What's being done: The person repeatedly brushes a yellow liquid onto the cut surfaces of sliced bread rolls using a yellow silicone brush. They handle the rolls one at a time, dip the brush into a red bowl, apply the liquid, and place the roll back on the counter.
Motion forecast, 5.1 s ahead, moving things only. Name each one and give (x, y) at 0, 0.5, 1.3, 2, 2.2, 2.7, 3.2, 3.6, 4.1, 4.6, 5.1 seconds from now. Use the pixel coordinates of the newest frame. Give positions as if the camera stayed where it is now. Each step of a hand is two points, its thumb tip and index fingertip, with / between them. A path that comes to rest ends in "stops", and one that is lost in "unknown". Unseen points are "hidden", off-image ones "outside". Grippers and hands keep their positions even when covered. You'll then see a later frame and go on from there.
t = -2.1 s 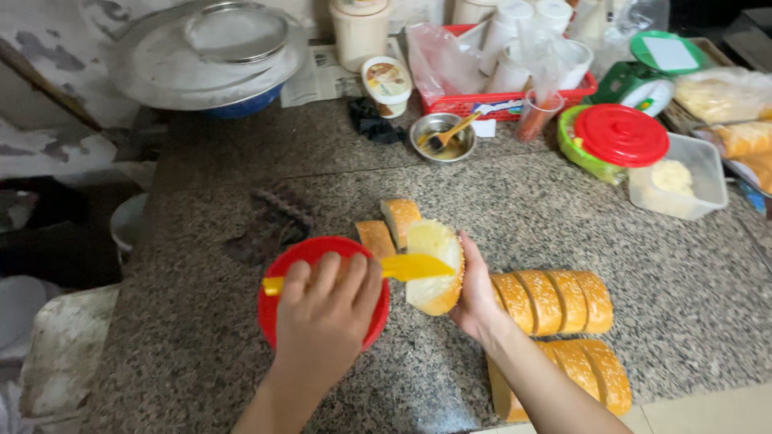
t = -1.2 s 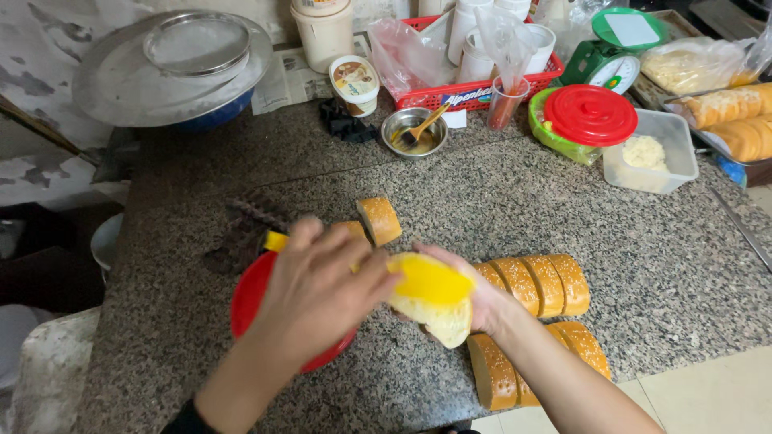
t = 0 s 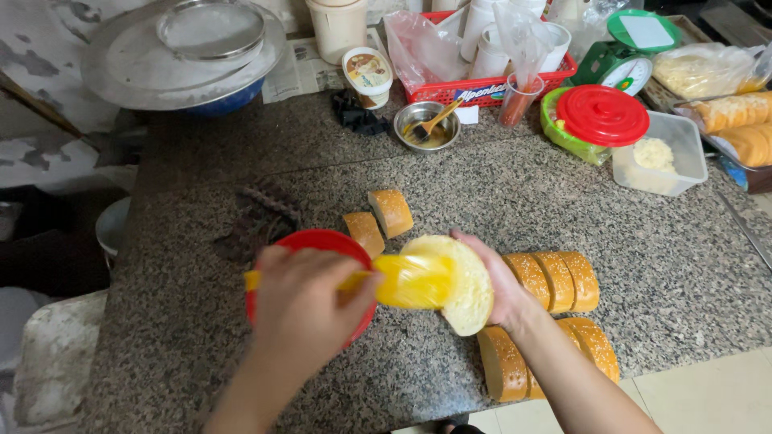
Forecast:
yellow silicone spatula: (359, 281) (308, 268) (273, 294) (329, 285) (323, 293) (309, 260) (351, 280) (325, 243) (350, 259) (311, 294) (321, 292)
sesame bread slice: (456, 283) (427, 263) (419, 285) (447, 286) (444, 284) (427, 267) (442, 262) (443, 285) (452, 290) (445, 280) (443, 281)
left hand: (377, 277)/(359, 273) (321, 263)/(301, 269) (289, 287)/(274, 296) (345, 278)/(348, 292) (340, 289)/(334, 300) (320, 268)/(309, 259) (357, 293)/(356, 264) (350, 240)/(334, 242) (363, 245)/(348, 246) (318, 287)/(320, 298) (337, 286)/(332, 295)
right hand: (455, 232)/(426, 255) (444, 246)/(453, 228) (406, 311)/(437, 252) (473, 249)/(433, 259) (472, 250)/(432, 260) (451, 229)/(416, 235) (464, 227)/(426, 232) (453, 230)/(418, 246) (459, 234)/(426, 252) (461, 250)/(430, 254) (464, 252)/(426, 257)

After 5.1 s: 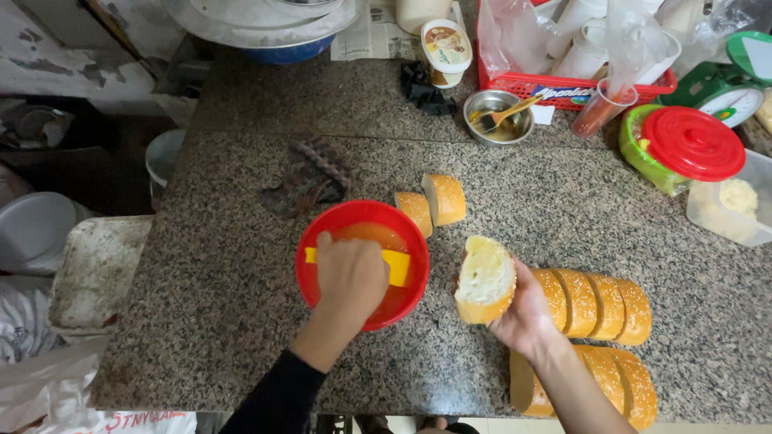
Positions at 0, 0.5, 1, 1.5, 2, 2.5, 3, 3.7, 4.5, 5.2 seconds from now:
yellow silicone spatula: (361, 263) (380, 239) (391, 263) (463, 273) (466, 240) (524, 300) (554, 275) (545, 299) (467, 238) (313, 225)
sesame bread slice: (485, 280) (483, 257) (508, 257) (492, 303) (506, 320) (611, 357) (711, 347) (624, 384) (673, 391) (673, 391)
left hand: (377, 260)/(371, 268) (391, 249)/(381, 238) (393, 283)/(399, 259) (478, 277)/(463, 255) (490, 263)/(476, 244) (537, 295)/(512, 290) (574, 280)/(546, 273) (565, 302)/(538, 288) (484, 250)/(461, 231) (324, 231)/(308, 215)
right hand: (514, 255)/(472, 251) (511, 232)/(464, 229) (519, 231)/(477, 230) (476, 245)/(444, 259) (504, 264)/(464, 275) (612, 303)/(569, 301) (707, 314)/(674, 301) (608, 349)/(598, 344) (633, 253)/(628, 241) (398, 219)/(426, 187)

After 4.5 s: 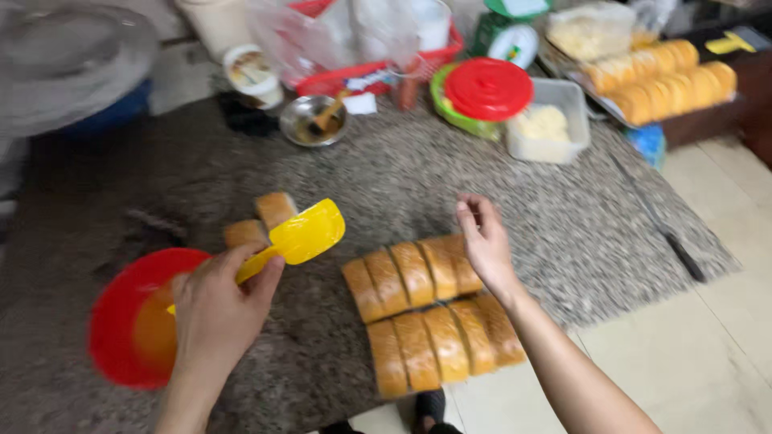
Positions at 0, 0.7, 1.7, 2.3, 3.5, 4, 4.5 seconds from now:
yellow silicone spatula: (263, 257) (123, 296) (149, 296) (207, 305) (194, 267) (205, 280) (243, 269)
sesame bread slice: (245, 234) (251, 236) (294, 275) (318, 261) (312, 274) (348, 267) (341, 284)
left hand: (280, 263)/(261, 251) (132, 298)/(120, 287) (159, 300)/(154, 286) (214, 302)/(218, 309) (195, 275)/(194, 255) (219, 286)/(207, 272) (244, 255)/(237, 264)
right hand: (459, 207)/(460, 197) (257, 250)/(277, 209) (310, 306)/(294, 252) (357, 246)/(347, 227) (351, 236)/(318, 242) (375, 231)/(343, 236) (364, 226)/(333, 236)

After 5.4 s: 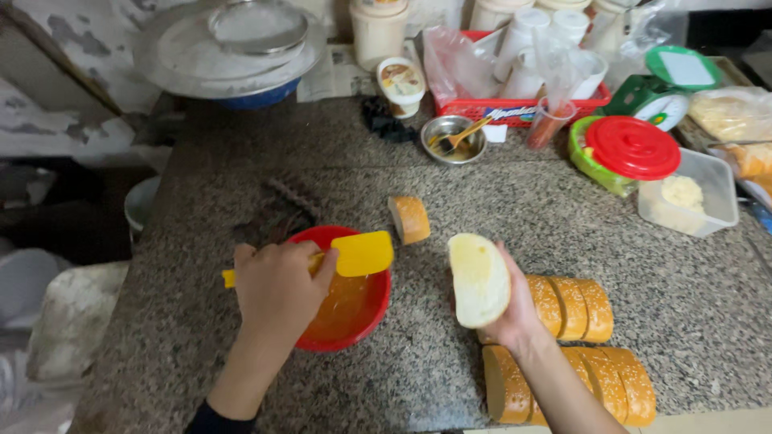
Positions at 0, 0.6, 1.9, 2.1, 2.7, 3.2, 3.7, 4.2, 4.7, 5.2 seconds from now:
yellow silicone spatula: (316, 263) (337, 284) (399, 290) (382, 285) (449, 280) (411, 258) (386, 283) (325, 283) (306, 290) (327, 286)
sesame bread slice: (479, 280) (464, 294) (467, 266) (480, 268) (476, 317) (464, 308) (469, 299) (433, 282) (426, 312) (451, 293)
left hand: (336, 257)/(317, 266) (352, 282)/(354, 294) (399, 310)/(404, 283) (392, 303)/(389, 282) (457, 290)/(446, 270) (431, 265)/(408, 263) (406, 281)/(379, 288) (340, 278)/(321, 285) (320, 285)/(305, 289) (340, 282)/(332, 292)
right hand: (500, 241)/(462, 248) (494, 263)/(451, 268) (492, 243)/(455, 242) (505, 244)/(470, 245) (471, 260)/(438, 287) (474, 260)/(443, 273) (477, 248)/(448, 264) (435, 280)/(451, 274) (416, 351)/(451, 285) (461, 291)/(478, 255)

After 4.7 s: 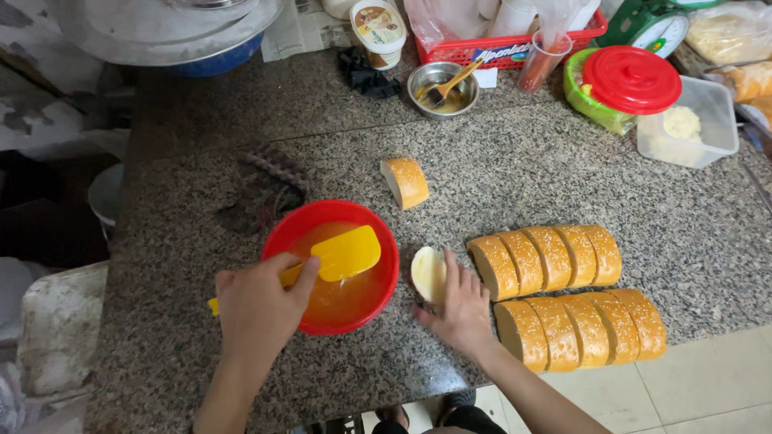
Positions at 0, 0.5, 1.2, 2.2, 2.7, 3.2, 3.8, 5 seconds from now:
yellow silicone spatula: (302, 271) (324, 263) (330, 262) (410, 236) (410, 194) (374, 236) (330, 258) (391, 235)
sesame bread slice: (428, 275) (445, 255) (452, 258) (519, 237) (516, 258) (506, 252) (464, 239) (489, 215)
left hand: (317, 264)/(300, 270) (336, 257)/(330, 269) (344, 254)/(334, 264) (411, 247)/(415, 219) (439, 203)/(420, 190) (393, 230)/(372, 231) (342, 253)/(343, 264) (394, 251)/(392, 224)
right hand: (422, 314)/(451, 245) (465, 252)/(477, 212) (484, 217)/(443, 231) (517, 197)/(473, 201) (499, 209)/(465, 217) (496, 201)/(465, 206) (493, 214)/(456, 216) (499, 186)/(454, 188)

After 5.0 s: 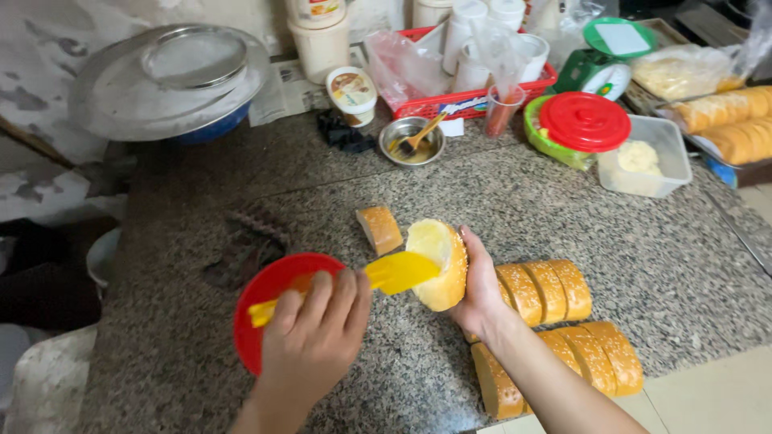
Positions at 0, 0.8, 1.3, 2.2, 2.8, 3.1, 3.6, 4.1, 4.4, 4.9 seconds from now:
yellow silicone spatula: (352, 287) (401, 285) (316, 277) (286, 291) (268, 312) (258, 310) (298, 307) (317, 313) (309, 314) (310, 318)
sesame bread slice: (438, 264) (451, 310) (465, 297) (435, 221) (432, 215) stops
sesame bread slice: (380, 229) (380, 229) (380, 229) (380, 229) (370, 224) (388, 227) (430, 262) (429, 279) (432, 278) (422, 283)
left hand: (356, 302)/(353, 277) (417, 286)/(403, 273) (336, 272)/(320, 271) (296, 283)/(283, 294) (278, 302)/(266, 313) (269, 302)/(258, 304) (315, 308)/(303, 311) (328, 302)/(331, 314) (317, 305)/(317, 320) (321, 307)/(314, 322)
right hand: (465, 230)/(424, 234) (439, 255)/(416, 276) (473, 251)/(447, 270) (429, 199)/(436, 190) (369, 242)/(392, 198) (400, 217)/(405, 203) (466, 236)/(424, 231) (463, 255)/(426, 254) (471, 248)/(424, 258) (455, 250)/(416, 259)

